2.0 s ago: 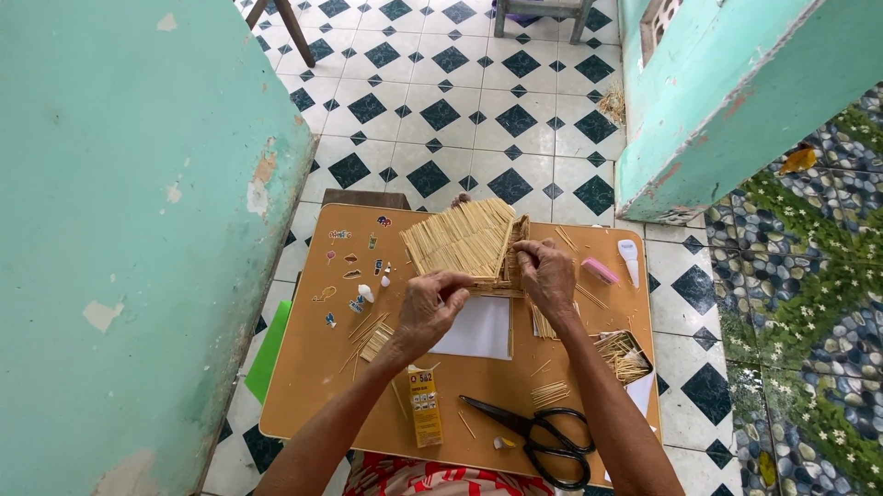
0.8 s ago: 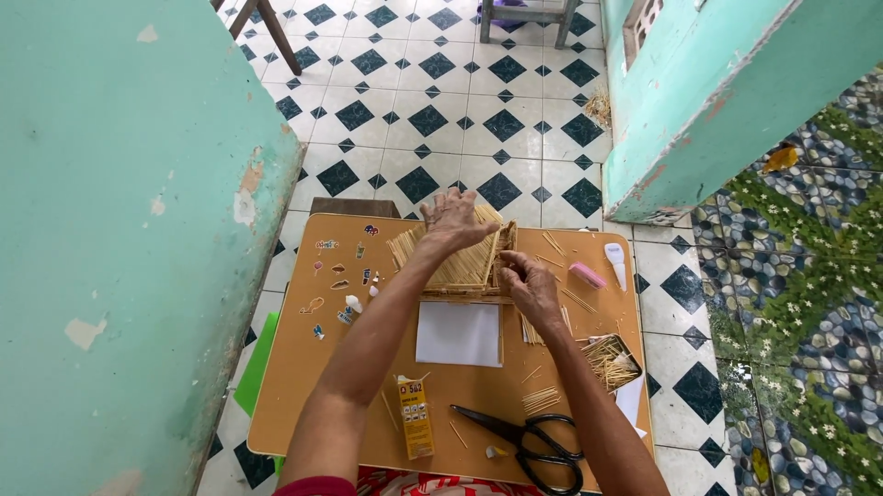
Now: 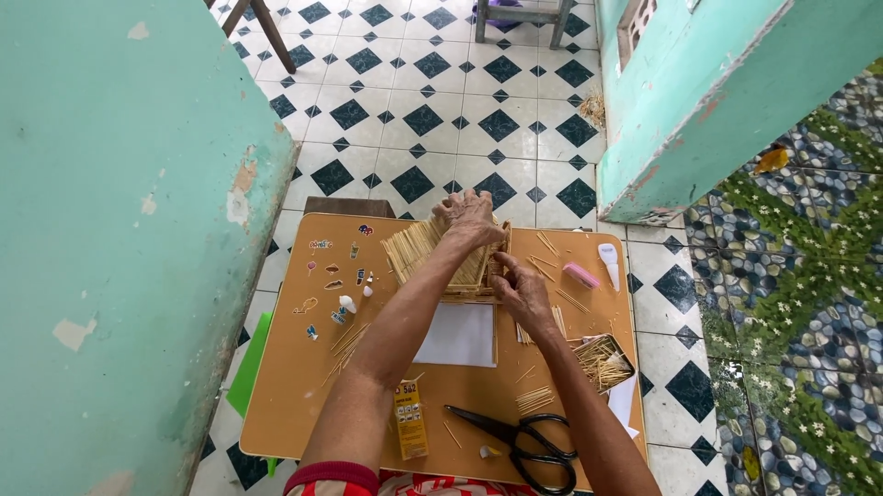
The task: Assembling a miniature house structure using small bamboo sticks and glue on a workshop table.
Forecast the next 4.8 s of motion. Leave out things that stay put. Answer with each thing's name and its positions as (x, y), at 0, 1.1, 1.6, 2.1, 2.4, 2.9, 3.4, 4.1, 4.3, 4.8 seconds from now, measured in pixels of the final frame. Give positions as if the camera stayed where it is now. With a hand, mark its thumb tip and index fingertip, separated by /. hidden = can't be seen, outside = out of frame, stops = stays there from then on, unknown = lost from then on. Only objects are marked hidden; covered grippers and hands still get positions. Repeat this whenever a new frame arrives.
left hand: (503, 235)/(483, 200) (505, 235)/(489, 206) (507, 235)/(487, 204) (471, 193)/(456, 192) (403, 200)/(401, 204) (375, 219)/(368, 225) (380, 233)/(381, 234) (384, 242)/(385, 244) stops
right hand: (492, 279)/(491, 254) (492, 281)/(491, 255) (493, 282)/(490, 255) (509, 280)/(505, 263) (506, 275)/(500, 264) (491, 274)/(488, 264) (489, 276)/(482, 270) (491, 277)/(484, 271) (498, 271)/(491, 263) (496, 273)/(490, 265)

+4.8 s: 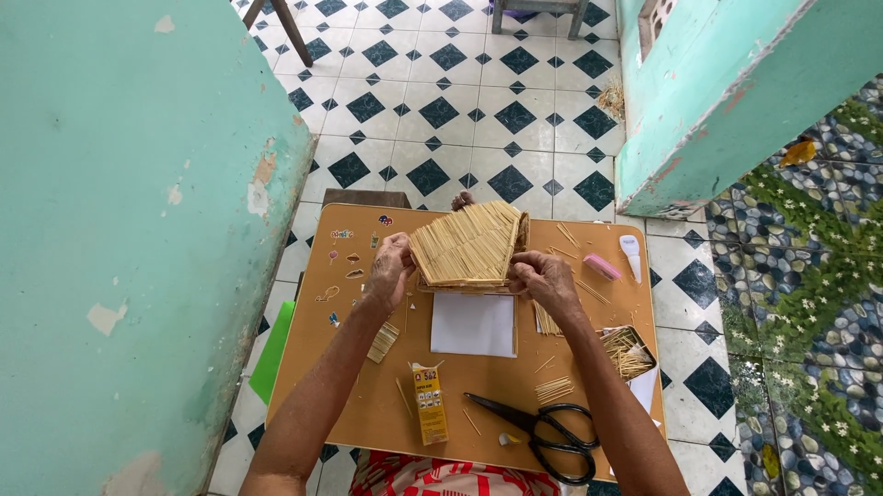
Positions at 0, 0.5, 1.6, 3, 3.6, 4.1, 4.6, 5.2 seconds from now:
left hand: (407, 233)/(407, 232) (410, 246)/(410, 232) (411, 239)/(410, 228) (409, 230)/(411, 228) (402, 229)/(391, 214) (353, 305)/(341, 275) (381, 301)/(353, 282) (376, 301)/(362, 294)
right hand: (517, 264)/(511, 256) (515, 264)/(508, 257) (511, 255)/(506, 249) (513, 257)/(507, 252) (520, 260)/(511, 254) (546, 287)/(537, 278) (577, 322)/(570, 314) (577, 328)/(570, 320)

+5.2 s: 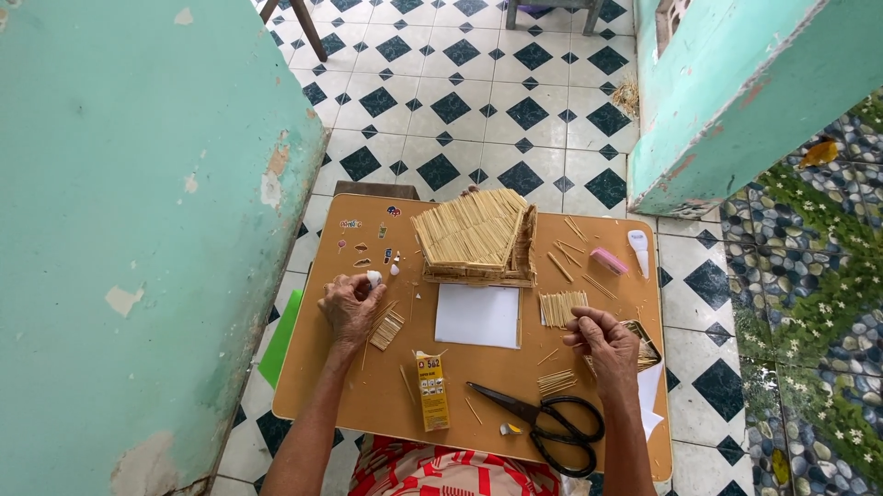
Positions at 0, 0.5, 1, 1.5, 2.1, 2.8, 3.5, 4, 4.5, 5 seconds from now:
small white glue bottle: (373, 278) (374, 277) (425, 296) (498, 382) (504, 338) (555, 234) (537, 213) (528, 211) stops
left hand: (384, 289)/(370, 282) (385, 282)/(375, 283) (435, 300)/(431, 292) (500, 387)/(508, 372) (515, 348)/(518, 320) (516, 376)/(509, 338) (519, 383)/(510, 349) stops
right hand: (583, 318)/(576, 310) (582, 318)/(575, 311) (565, 325)/(554, 314) (506, 366)/(485, 370) (523, 343)/(514, 328) (570, 233)/(564, 222) (543, 206)/(540, 196) (530, 205)/(528, 193) stops

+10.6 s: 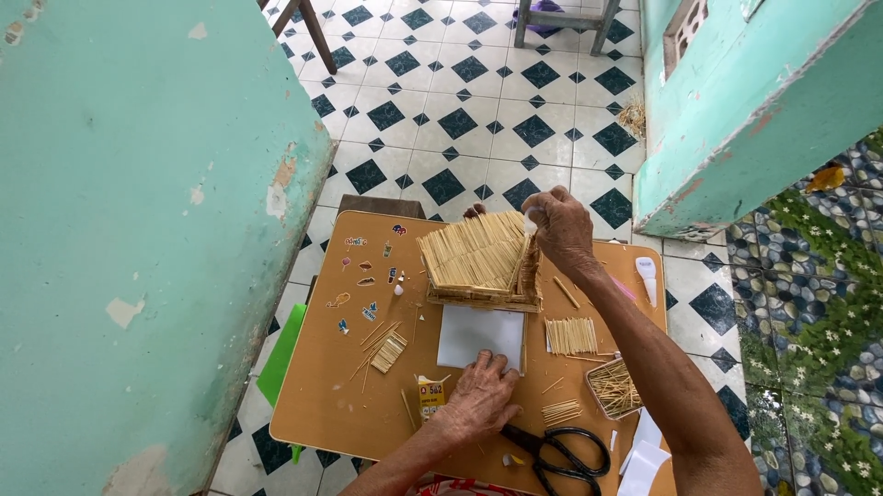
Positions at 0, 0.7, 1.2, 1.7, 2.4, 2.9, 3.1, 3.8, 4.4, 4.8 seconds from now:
small white glue bottle: (530, 225) (528, 230) (527, 235) (538, 233) (537, 258) (537, 252) (540, 243) (535, 238) stops
right hand: (533, 212)/(526, 207) (531, 220)/(524, 215) (528, 225)/(522, 222) (539, 223)/(535, 219) (545, 252)/(540, 244) (544, 245)/(537, 237) (547, 235)/(543, 229) (541, 229)/(535, 222) (535, 228)/(528, 224) (534, 229)/(527, 224)

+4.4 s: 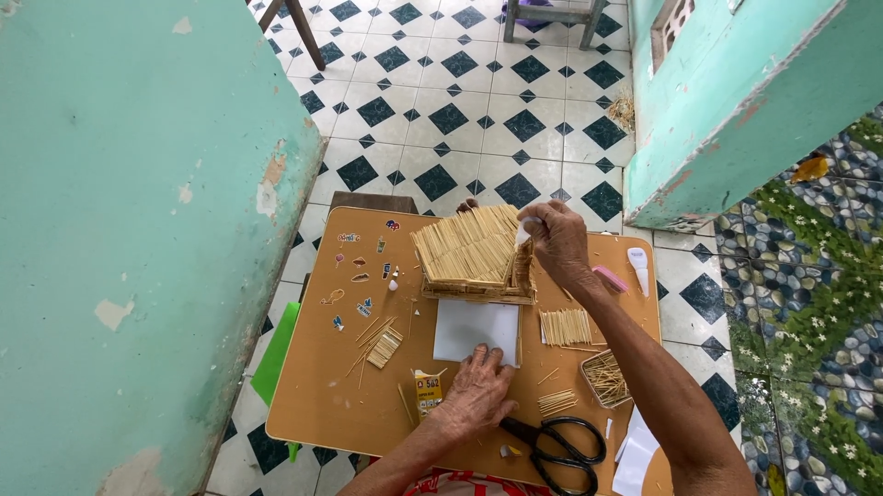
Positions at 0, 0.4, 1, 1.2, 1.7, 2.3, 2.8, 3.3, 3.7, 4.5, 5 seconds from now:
small white glue bottle: (524, 230) (524, 230) (541, 227) (555, 235) (499, 288) (359, 300) (350, 291) (355, 290) stops
left hand: (516, 405)/(506, 370) (516, 406)/(507, 371) (516, 408)/(503, 372) (518, 410)/(508, 373) (502, 319)/(489, 293) (372, 308)/(362, 308) (359, 293)/(348, 284) (365, 298)/(354, 284) (366, 298)/(354, 284) (350, 304)/(301, 279) (502, 375)/(528, 345)
right hand: (528, 221)/(521, 216) (527, 221)/(520, 216) (551, 218)/(549, 214) (572, 235)/(569, 229) (504, 295)/(502, 288) (441, 340)/(437, 331) (510, 359)/(505, 353) (532, 361)/(529, 351) (533, 360)/(530, 353) (633, 338)/(627, 330) (565, 352)/(563, 337)

